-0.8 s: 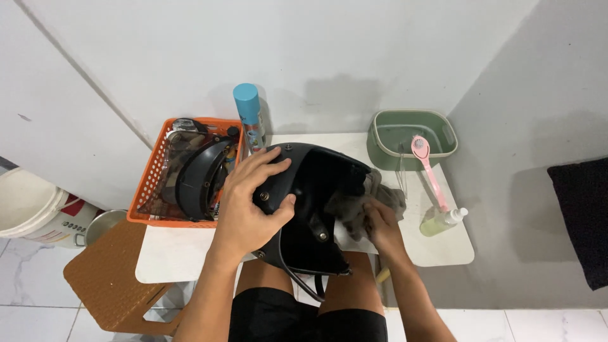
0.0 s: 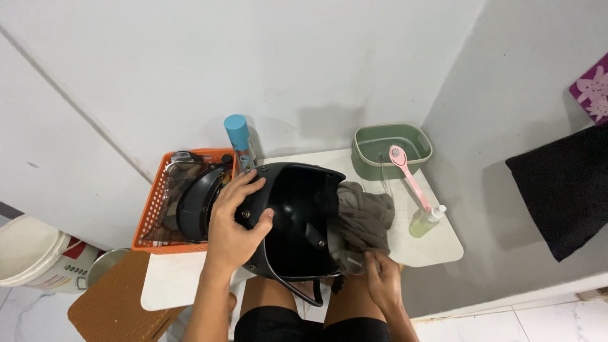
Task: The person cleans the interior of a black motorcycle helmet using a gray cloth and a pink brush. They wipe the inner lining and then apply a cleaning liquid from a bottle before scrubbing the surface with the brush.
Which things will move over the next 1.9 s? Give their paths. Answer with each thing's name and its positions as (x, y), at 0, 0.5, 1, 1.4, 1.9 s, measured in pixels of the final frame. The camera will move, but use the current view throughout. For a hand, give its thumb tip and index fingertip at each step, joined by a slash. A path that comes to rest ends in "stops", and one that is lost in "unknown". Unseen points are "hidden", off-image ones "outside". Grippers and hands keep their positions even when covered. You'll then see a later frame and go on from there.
black motorcycle helmet: (288, 219) (285, 247) (279, 259) (293, 224) (296, 203)
gray cloth: (362, 223) (363, 234) (347, 227) stops
left hand: (270, 210)/(266, 182) (267, 250)/(260, 220) (256, 288)/(253, 256) (268, 231)/(249, 200) (307, 273)/(247, 226)
right hand: (369, 254)/(373, 266) (376, 286)/(375, 274) (357, 247)/(365, 214) (358, 210)/(342, 183) (356, 204)/(353, 203)

